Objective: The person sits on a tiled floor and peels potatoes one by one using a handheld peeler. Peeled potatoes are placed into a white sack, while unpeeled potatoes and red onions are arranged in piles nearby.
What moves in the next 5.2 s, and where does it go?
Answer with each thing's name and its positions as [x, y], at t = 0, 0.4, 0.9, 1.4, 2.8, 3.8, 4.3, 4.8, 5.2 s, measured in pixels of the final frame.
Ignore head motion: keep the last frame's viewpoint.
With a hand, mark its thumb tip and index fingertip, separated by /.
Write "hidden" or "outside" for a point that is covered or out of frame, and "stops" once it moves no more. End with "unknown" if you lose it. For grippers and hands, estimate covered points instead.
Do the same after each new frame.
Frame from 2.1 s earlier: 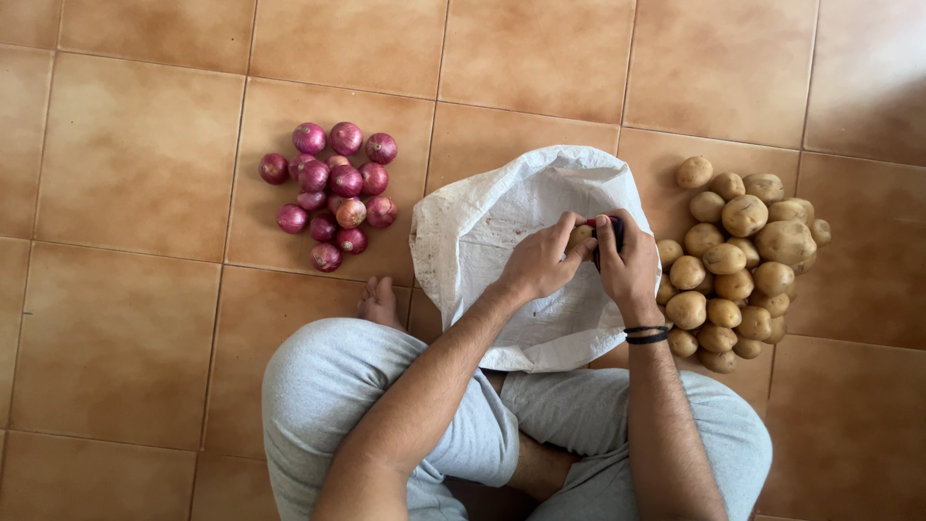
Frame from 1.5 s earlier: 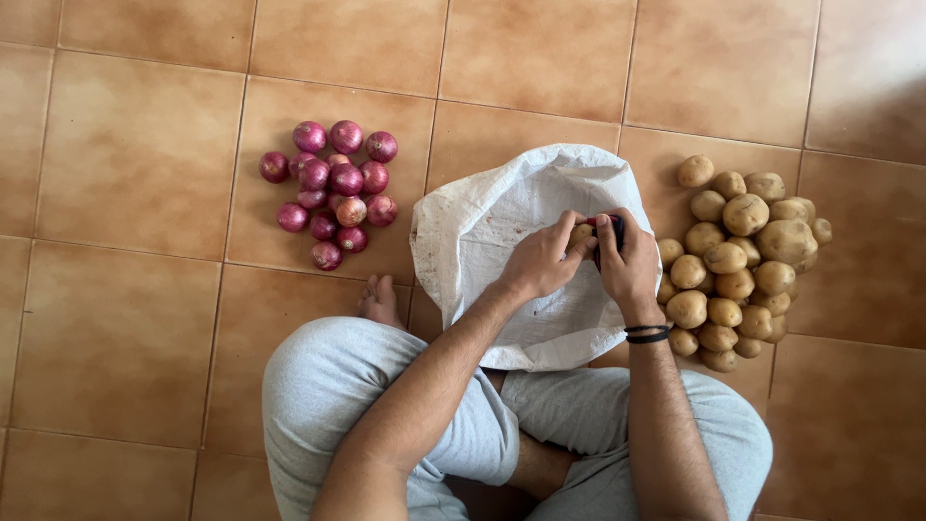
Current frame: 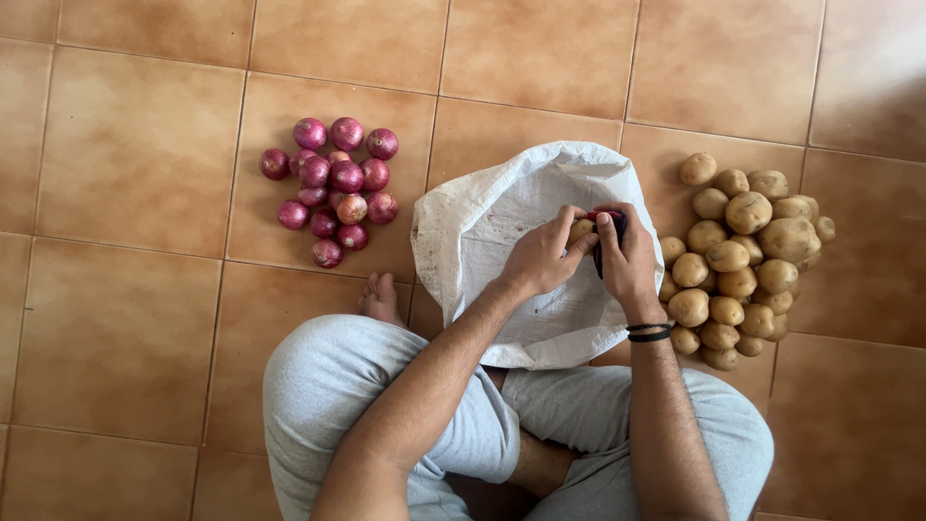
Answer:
small brown potato: [582, 232] [582, 232] [582, 232] [587, 225] [598, 242] [597, 232] [602, 242] [601, 236] [597, 234]
left hand: [596, 237]/[581, 217] [597, 237]/[582, 218] [597, 238]/[582, 217] [591, 240]/[586, 212] [603, 258]/[598, 232] [594, 242]/[589, 220] [602, 259]/[595, 231] [602, 255]/[594, 228] [602, 253]/[600, 217]
right hand: [602, 214]/[600, 209] [603, 214]/[600, 211] [602, 215]/[600, 210] [614, 210]/[606, 209] [624, 210]/[600, 225] [626, 206]/[610, 223] [637, 208]/[611, 226] [636, 205]/[620, 223] [631, 205]/[611, 222]

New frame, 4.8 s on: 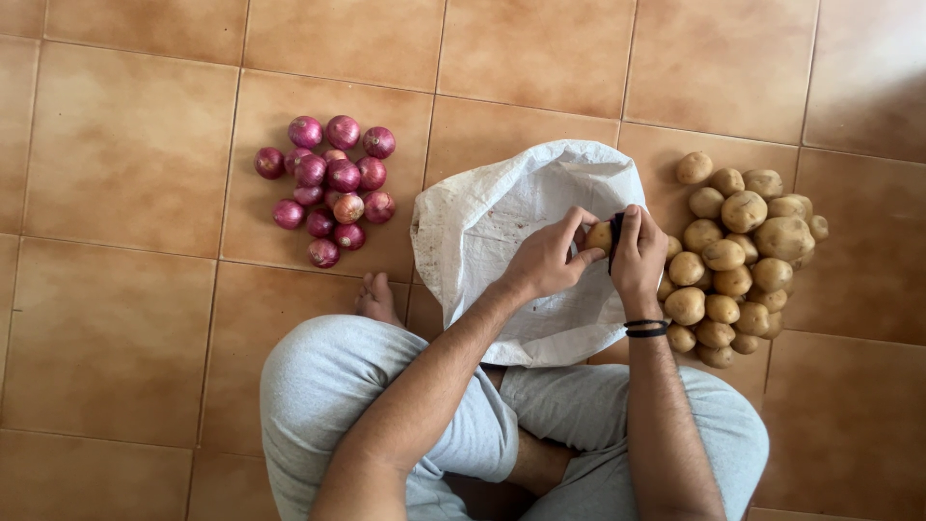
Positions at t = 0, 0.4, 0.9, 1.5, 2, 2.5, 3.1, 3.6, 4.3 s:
dark blue and red scrubbing cloth: [615, 234] [610, 235] [605, 229] [616, 231] [607, 234] [606, 232] [644, 223] [691, 222] [698, 212]
small brown potato: [599, 236] [596, 234] [595, 237] [600, 234] [591, 229] [597, 242] [591, 232] [618, 240] [624, 225]
left hand: [600, 254]/[593, 227] [600, 252]/[598, 217] [594, 239]/[588, 230] [596, 249]/[589, 223] [597, 250]/[586, 213] [595, 246]/[593, 234] [583, 242]/[578, 230] [606, 263]/[604, 226] [619, 253]/[617, 206]
right hand: [634, 205]/[618, 223] [630, 204]/[609, 221] [623, 206]/[596, 219] [636, 205]/[614, 223] [624, 206]/[603, 220] [627, 207]/[602, 222] [680, 200]/[652, 214] [734, 196]/[696, 203] [677, 198]/[687, 202]

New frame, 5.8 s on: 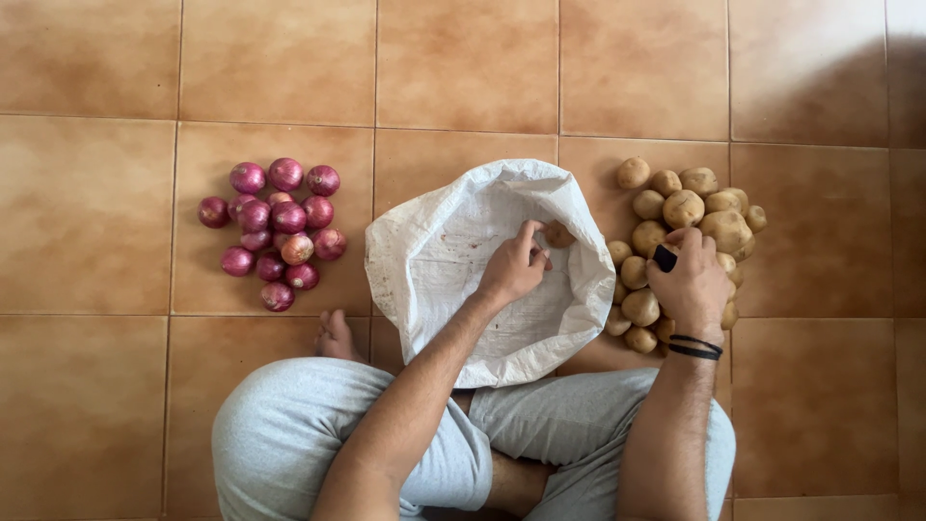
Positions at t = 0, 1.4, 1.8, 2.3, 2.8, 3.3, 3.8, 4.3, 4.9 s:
dark blue and red scrubbing cloth: [664, 258] [588, 218] [558, 236] [544, 250] [547, 247] [553, 240] [546, 240] [547, 241] [551, 249]
small brown potato: hidden [552, 240] [520, 255] [527, 258] [527, 244] [536, 256] [537, 258] [543, 264] [535, 247]
left hand: [546, 254]/[544, 229] [574, 256]/[564, 236] [541, 269]/[523, 256] [537, 245]/[524, 249] [533, 244]/[527, 236] [545, 260]/[525, 257] [547, 263]/[530, 261] [541, 254]/[534, 264] [542, 254]/[528, 242]
right hand: [650, 261]/[673, 239] [599, 201]/[597, 197] [569, 215]/[562, 217] [558, 229]/[537, 228] [556, 226]/[538, 229] [571, 227]/[550, 244] [567, 226]/[539, 246] [568, 226]/[543, 244] [569, 225]/[551, 242]

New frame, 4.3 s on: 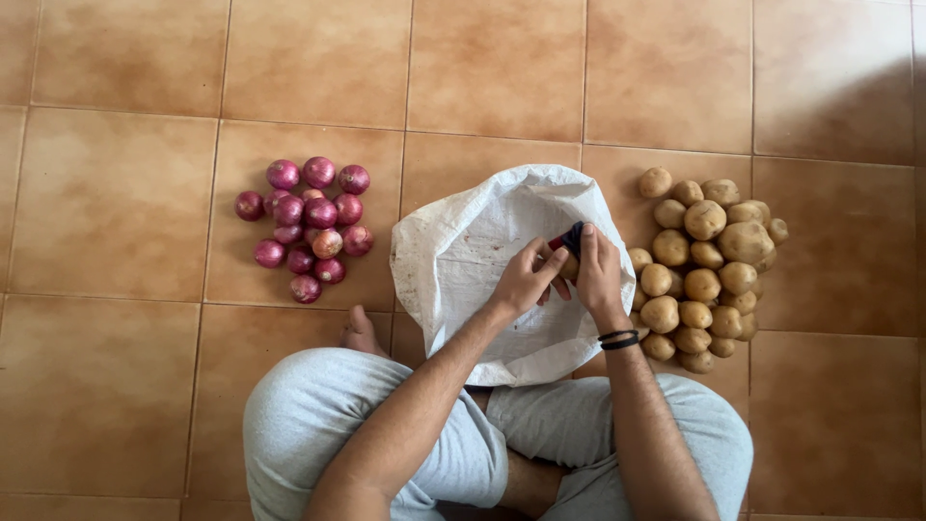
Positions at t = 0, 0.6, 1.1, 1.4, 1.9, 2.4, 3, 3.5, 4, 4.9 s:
left hand: [565, 252]/[557, 264] [565, 253]/[551, 242] [563, 249]/[555, 250] [566, 254]/[559, 246] [567, 256]/[556, 251] [576, 271]/[560, 245] [572, 270]/[558, 256] [574, 266]/[559, 253] [566, 262]/[557, 247] [577, 268]/[559, 250]

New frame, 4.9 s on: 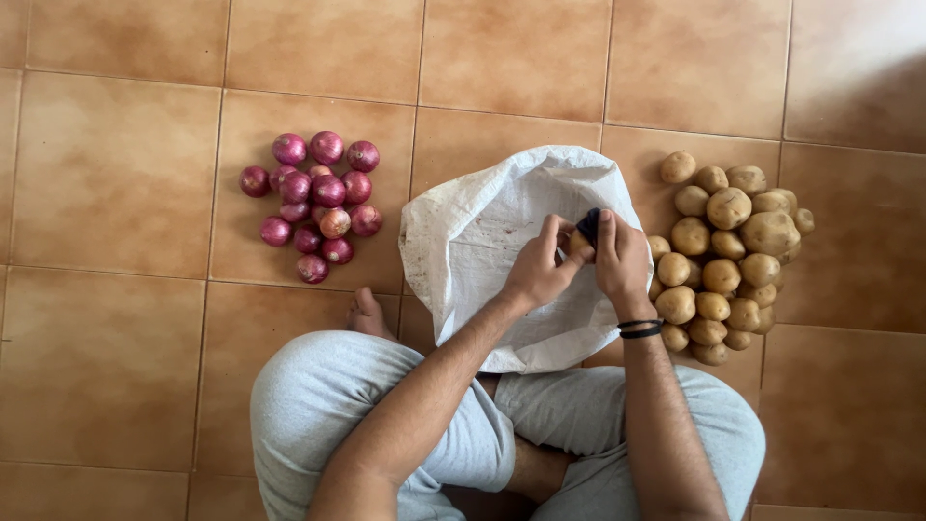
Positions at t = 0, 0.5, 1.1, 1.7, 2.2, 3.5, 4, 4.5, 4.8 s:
left hand: [591, 251]/[572, 232] [580, 236]/[568, 230] [580, 235]/[569, 240] [588, 241]/[581, 233] [576, 235]/[569, 236] [588, 248]/[581, 235] stops

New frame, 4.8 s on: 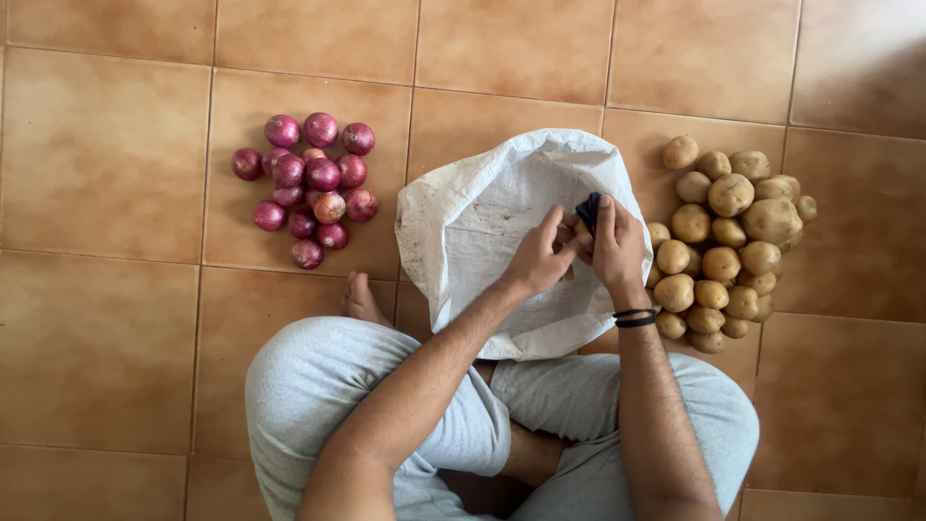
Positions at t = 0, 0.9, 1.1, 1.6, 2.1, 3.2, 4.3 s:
left hand: [586, 238]/[577, 230] [591, 236]/[578, 222] [594, 239]/[578, 226] [590, 244]/[575, 221] [585, 228]/[576, 230] [590, 239]/[577, 233] [584, 216]/[572, 204]

